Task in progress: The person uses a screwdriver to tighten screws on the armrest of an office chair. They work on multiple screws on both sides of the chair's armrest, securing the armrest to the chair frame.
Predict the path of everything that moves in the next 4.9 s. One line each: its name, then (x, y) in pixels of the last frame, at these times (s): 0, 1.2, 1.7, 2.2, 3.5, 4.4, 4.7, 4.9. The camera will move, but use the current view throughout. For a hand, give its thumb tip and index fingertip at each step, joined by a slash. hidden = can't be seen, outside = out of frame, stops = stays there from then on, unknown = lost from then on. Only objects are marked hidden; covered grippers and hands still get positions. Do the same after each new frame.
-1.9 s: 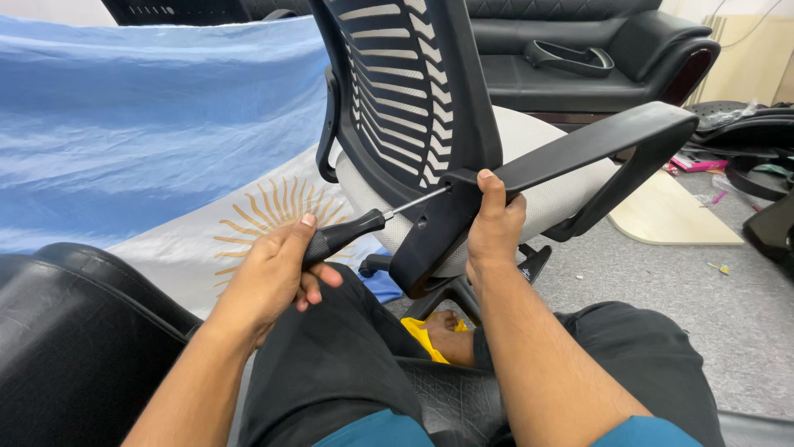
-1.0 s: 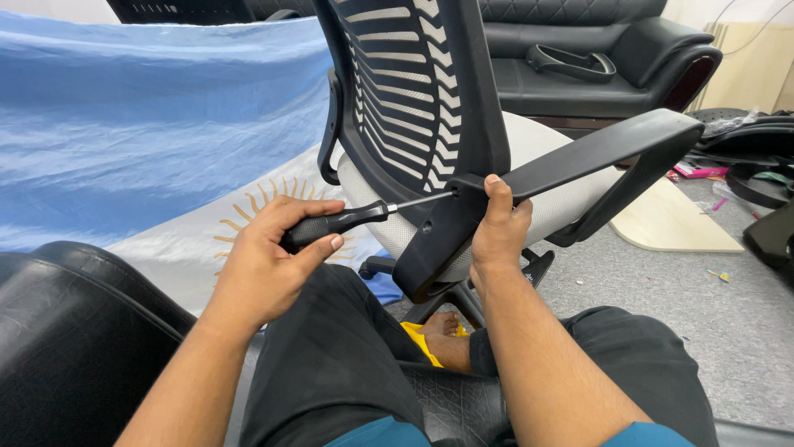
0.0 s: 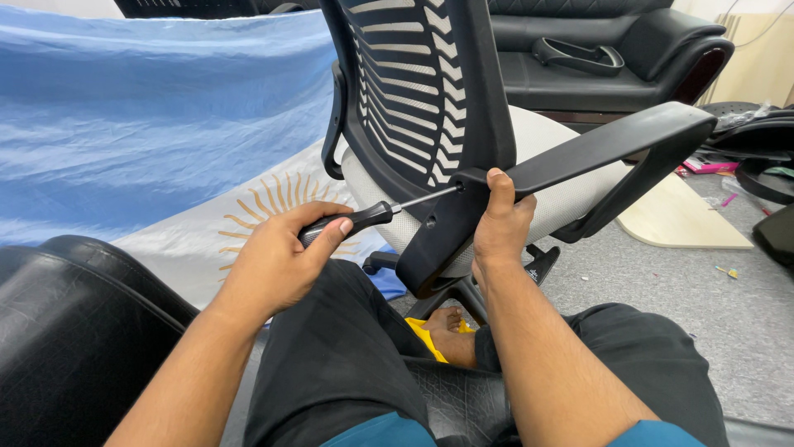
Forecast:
black-handled screwdriver: (372, 216) (378, 215) (488, 168) (595, 212) (627, 228) (612, 228) (614, 226) (630, 218)
black and white office chair: (466, 139) (449, 152) (450, 144) (435, 140) (443, 141) stops
left hand: (347, 227)/(344, 217) (318, 231)/(350, 212) (448, 199)/(463, 191) (494, 214)/(493, 223) (478, 195)/(470, 197) stops
right hand: (493, 174)/(509, 179) (573, 167)/(560, 193) (601, 157)/(572, 193) (584, 218)/(565, 221) (636, 250)/(619, 239) (597, 253)/(622, 237) (596, 251)/(625, 234) (623, 237)/(647, 221)

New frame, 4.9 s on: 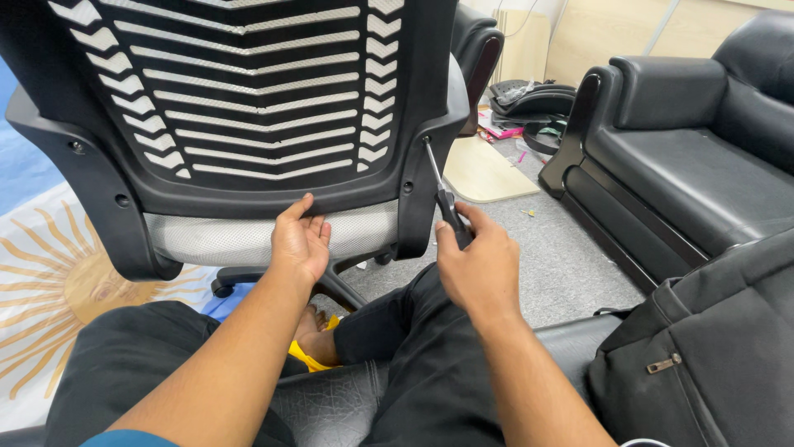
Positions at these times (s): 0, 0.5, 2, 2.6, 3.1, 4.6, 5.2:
black-handled screwdriver: (447, 204) (446, 169) (244, 264) outside outside (258, 262) (277, 233)
black and white office chair: (266, 137) (264, 140) (239, 163) (239, 163) (239, 163) (239, 163) (265, 153)
small metal screw: hidden hidden hidden outside outside (184, 297) (211, 255)
left hand: (309, 196)/(312, 195) (297, 188)/(315, 201) (122, 205)/(143, 190) outside outside (201, 300)/(193, 277) (117, 251)/(69, 248)
right hand: (443, 223)/(460, 204) (450, 182)/(447, 173) (290, 266)/(254, 270) (6, 365)/outside outside/(23, 343) (211, 292)/(214, 289) (231, 256)/(230, 253)

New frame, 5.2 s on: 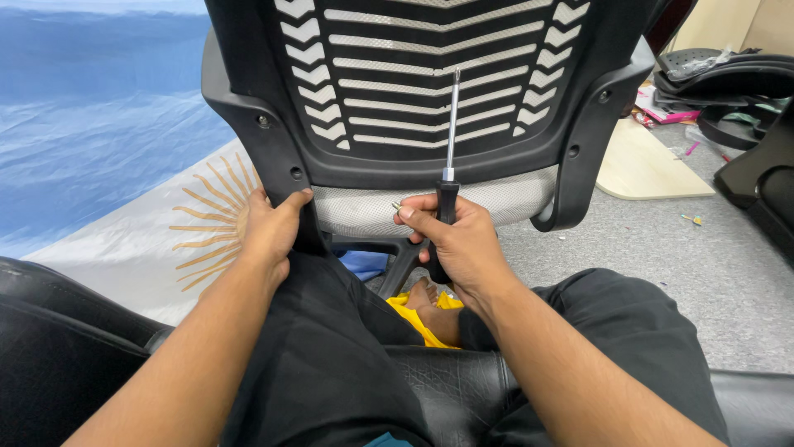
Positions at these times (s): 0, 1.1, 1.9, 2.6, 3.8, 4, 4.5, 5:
black-handled screwdriver: (447, 196) (384, 185) (369, 188) (374, 190) (461, 251) (461, 240) (451, 242) (454, 238)
black and white office chair: (428, 118) (419, 127) stops
small metal screw: (397, 207) (350, 195) (347, 191) (349, 194) (381, 202) stops
left hand: (308, 193)/(273, 185) (354, 206)/(322, 172) (349, 203)/(322, 171) (347, 199)/(328, 175) (380, 208)/(314, 174) (379, 216)/(330, 177) (390, 223)/(349, 187) (364, 203)/(347, 180)
right hand: (405, 212)/(402, 209) (360, 203)/(362, 199) (355, 198)/(359, 192) (355, 202)/(370, 204) (480, 270)/(474, 244) (475, 261)/(478, 235) (472, 262)/(459, 231) (476, 243)/(472, 248)

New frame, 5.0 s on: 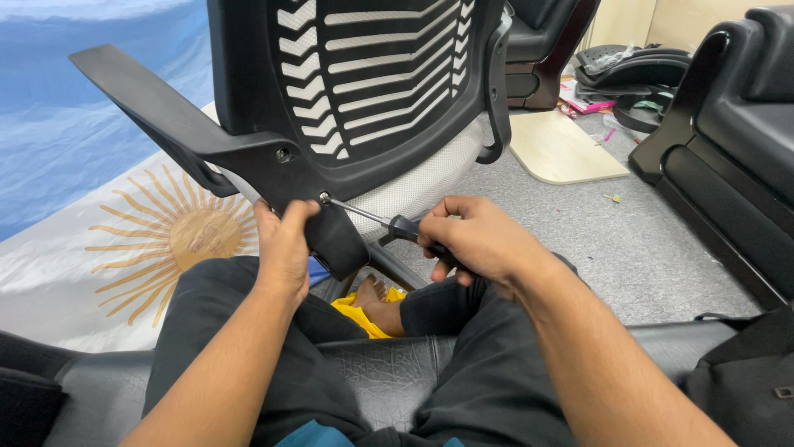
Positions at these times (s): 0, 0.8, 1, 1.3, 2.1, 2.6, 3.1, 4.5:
black-handled screwdriver: (403, 228) (391, 234) (387, 238) (391, 236) (384, 231) (396, 230) (395, 222) (377, 226)
left hand: (308, 202)/(287, 179) (264, 169)/(276, 181) (305, 192)/(287, 172) (325, 215)/(295, 180) (228, 171)/(333, 179) (233, 170)/(336, 182) (234, 168)/(337, 183) (296, 193)/(287, 173)
right hand: (425, 232)/(421, 237) (411, 227)/(388, 224) (409, 232)/(384, 234) (406, 256)/(408, 245) (399, 254)/(383, 223) (421, 227)/(411, 234) (414, 245)/(398, 216) (395, 250)/(382, 218)

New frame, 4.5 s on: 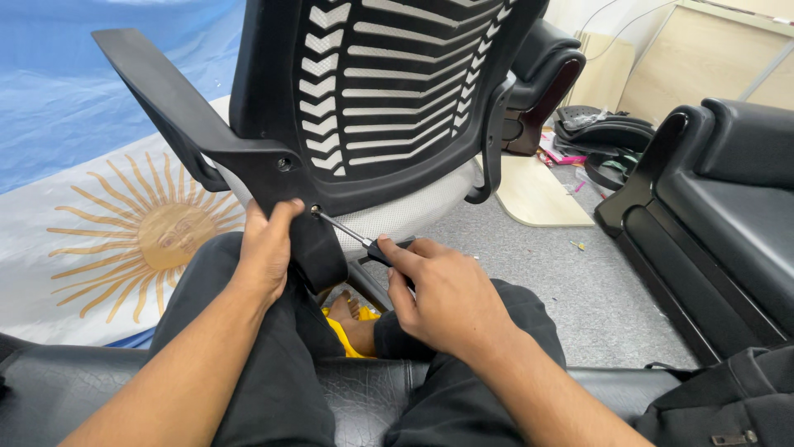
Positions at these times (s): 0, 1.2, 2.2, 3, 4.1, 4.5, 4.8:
black-handled screwdriver: (378, 251) (405, 234) (402, 194) (404, 198) (394, 233) (386, 245) (387, 241)
black and white office chair: (354, 137) (354, 144) (351, 142) (356, 141) (353, 148) stops
small metal screw: (315, 210) hidden (322, 201) (322, 201) (322, 201) (322, 201) (337, 199)
left hand: (296, 208)/(286, 186) (311, 212)/(266, 184) (310, 214)/(261, 179) (316, 219)/(282, 195) (338, 204)/(299, 185) (337, 211)/(298, 182) (335, 211)/(296, 181)
right hand: (394, 276)/(384, 243) (430, 234)/(419, 253) (375, 177)/(371, 188) (380, 189)/(374, 197) (398, 236)/(387, 237) (398, 255)/(391, 249) (401, 256)/(398, 236)

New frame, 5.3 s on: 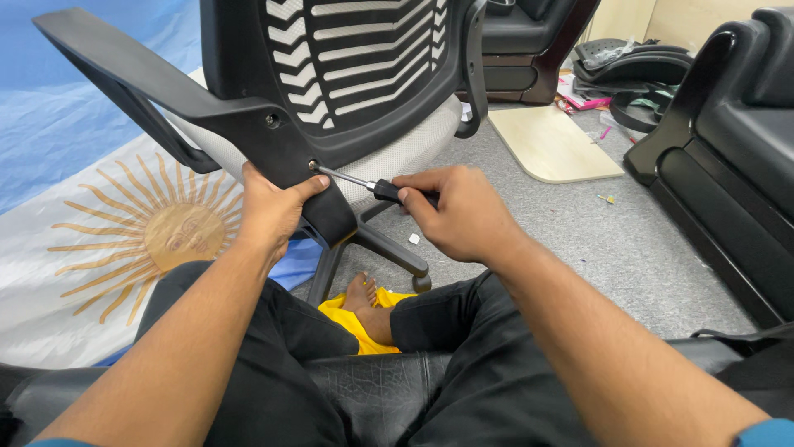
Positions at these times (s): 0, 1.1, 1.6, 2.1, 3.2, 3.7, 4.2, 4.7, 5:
black-handled screwdriver: (386, 191) (377, 211) (196, 271) (62, 354) (205, 249) (359, 204) (490, 171) (547, 159) (553, 142)
black and white office chair: (333, 109) (339, 114) (360, 100) (360, 100) (360, 100) (360, 100) (352, 110) (348, 108) (339, 109)
small metal screw: (314, 164) (274, 158) stops
small metal screw: hidden hidden outside outside (183, 300) (324, 239) (456, 178) (513, 161) (523, 144)
left hand: (326, 182)/(277, 154) (277, 187)/(241, 163) (0, 399)/(9, 392) outside (193, 316)/(181, 275) (330, 256)/(324, 219) (343, 247)/(332, 197) (299, 231)/(272, 188) (346, 197)/(318, 178)
right hand: (403, 195)/(396, 185) (408, 208)/(394, 223) (234, 260)/(216, 271) (105, 338)/(96, 347) (187, 288)/(193, 293) (338, 237)/(337, 235) (464, 180)/(461, 182) (515, 167)/(514, 165) (516, 152)/(517, 150)

